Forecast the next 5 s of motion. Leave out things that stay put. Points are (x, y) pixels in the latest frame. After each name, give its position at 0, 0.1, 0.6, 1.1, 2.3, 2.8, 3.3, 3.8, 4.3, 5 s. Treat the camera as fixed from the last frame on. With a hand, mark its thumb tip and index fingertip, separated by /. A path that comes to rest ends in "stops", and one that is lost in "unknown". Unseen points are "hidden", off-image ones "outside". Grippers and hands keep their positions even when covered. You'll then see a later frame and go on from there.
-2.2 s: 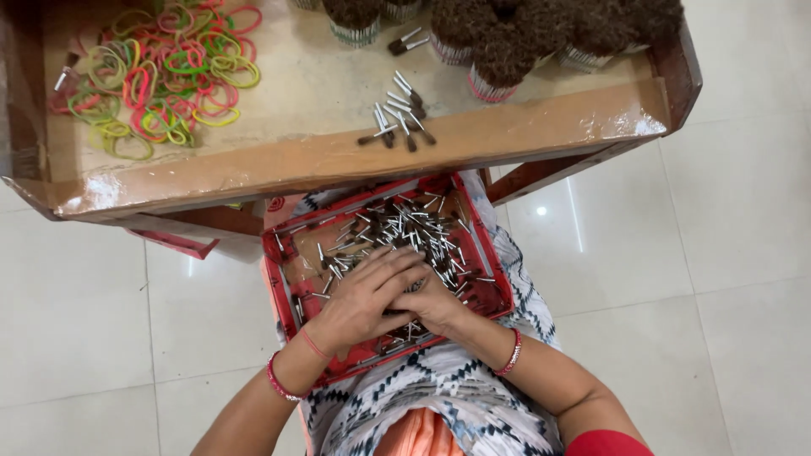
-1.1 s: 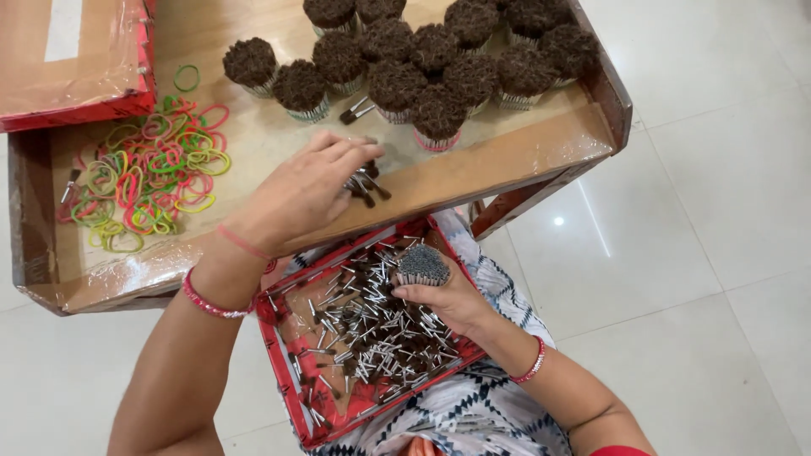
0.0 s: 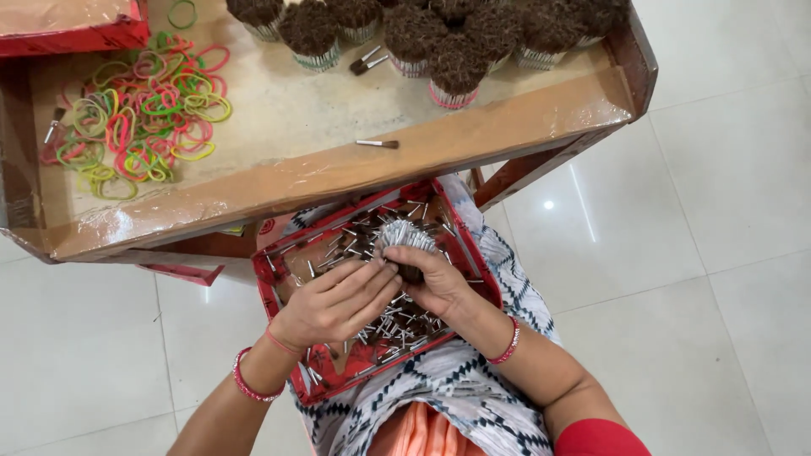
large bundle of brush tips: (405, 247) (411, 238) (410, 250) (408, 265) (430, 231) (423, 229) (397, 254) (392, 297) (395, 323) (395, 261)
left hand: (373, 318)/(394, 278) (369, 304)/(383, 277) (377, 272)/(376, 251) (405, 304)/(415, 245) (396, 217)/(407, 196) (385, 270)/(377, 259) (398, 294)/(376, 234) (392, 335)/(404, 286) (408, 359)/(409, 304) (347, 282)/(344, 262)
right hand: (397, 251)/(388, 246) (401, 247)/(393, 239) (397, 259)/(396, 245) (395, 275)/(393, 253) (422, 229)/(414, 225) (410, 235)/(403, 224) (381, 278)/(381, 244) (378, 318)/(370, 290) (397, 338)/(382, 310) (378, 282)/(380, 252)

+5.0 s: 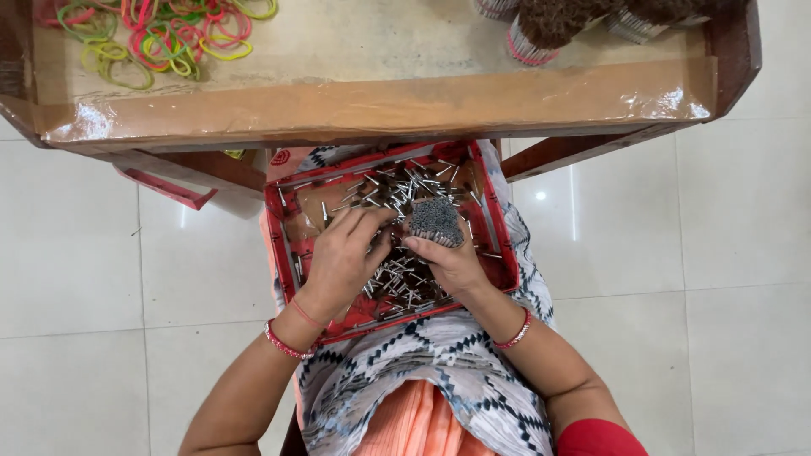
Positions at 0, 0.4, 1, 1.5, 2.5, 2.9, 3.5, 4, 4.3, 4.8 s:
large bundle of brush tips: (435, 223) (438, 228) (427, 227) (440, 219) (467, 205) (445, 224) (440, 231) (432, 234) (385, 221) (405, 249)
left hand: (388, 236)/(391, 213) (375, 237)/(380, 220) (407, 271)/(377, 200) (461, 257)/(437, 183) (417, 208)/(420, 196) (440, 259)/(467, 189) (431, 259)/(462, 216) (429, 271)/(455, 226) (408, 239)/(402, 197) (423, 266)/(416, 226)
right hand: (414, 241)/(419, 210) (418, 253)/(420, 210) (407, 240)/(426, 197) (415, 232)/(438, 195) (432, 230)/(447, 196) (422, 251)/(429, 208) (415, 251)/(416, 206) (408, 253)/(402, 219) (422, 237)/(395, 242) (434, 242)/(411, 244)

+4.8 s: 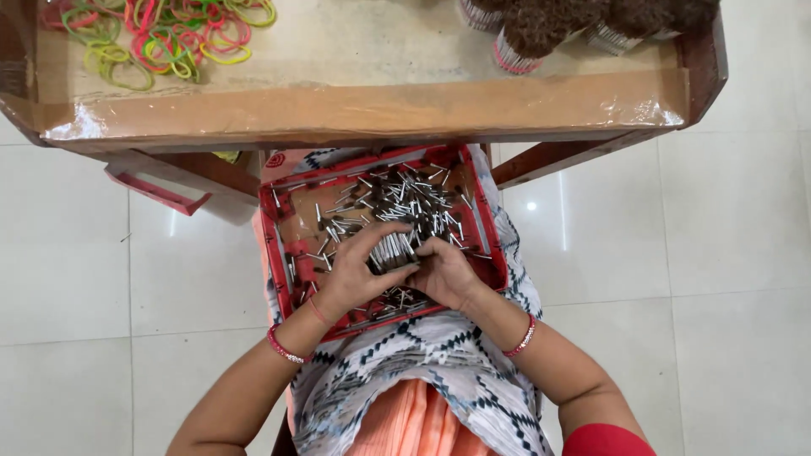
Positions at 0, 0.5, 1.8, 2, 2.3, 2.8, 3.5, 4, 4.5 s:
large bundle of brush tips: (393, 251) (413, 256) (424, 235) (417, 249) (418, 254) (439, 218) (424, 232) (423, 244) (460, 223)
left hand: (410, 267)/(404, 227) (412, 285)/(431, 235) (397, 264)/(396, 218) (422, 286)/(438, 204) (417, 286)/(442, 237) (419, 257)/(404, 234) (417, 266)/(407, 200) (414, 273)/(441, 234) (357, 274)/(346, 254)
right hand: (422, 245)/(399, 247) (395, 274)/(388, 250) (406, 250)/(403, 226) (398, 269)/(393, 233) (395, 270)/(385, 241) (430, 213)/(421, 196) (408, 241)/(404, 221) (410, 257)/(398, 222) (437, 236)/(435, 208)

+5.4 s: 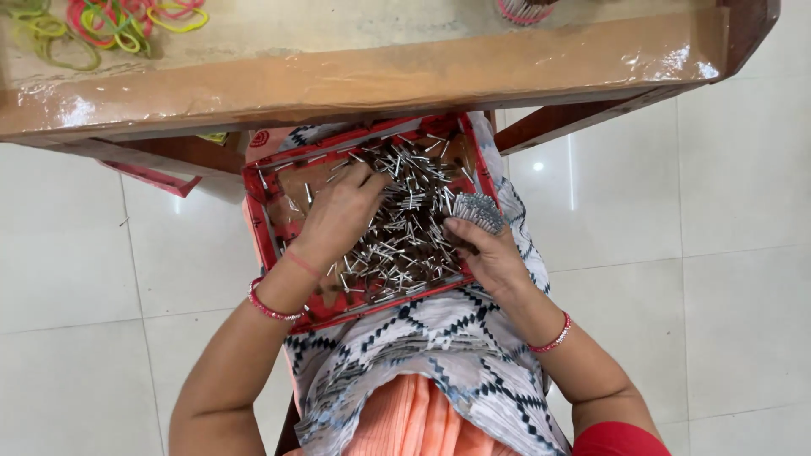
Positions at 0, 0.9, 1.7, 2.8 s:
large bundle of brush tips: (474, 218) (445, 222) (447, 229) (434, 235)
left hand: (382, 200)/(385, 183) (425, 263)/(436, 237) (423, 235)/(432, 198) (430, 271)/(456, 198)
right hand: (454, 226)/(455, 209) (435, 227)/(427, 218) (428, 254)/(424, 222) (416, 246)/(413, 216)

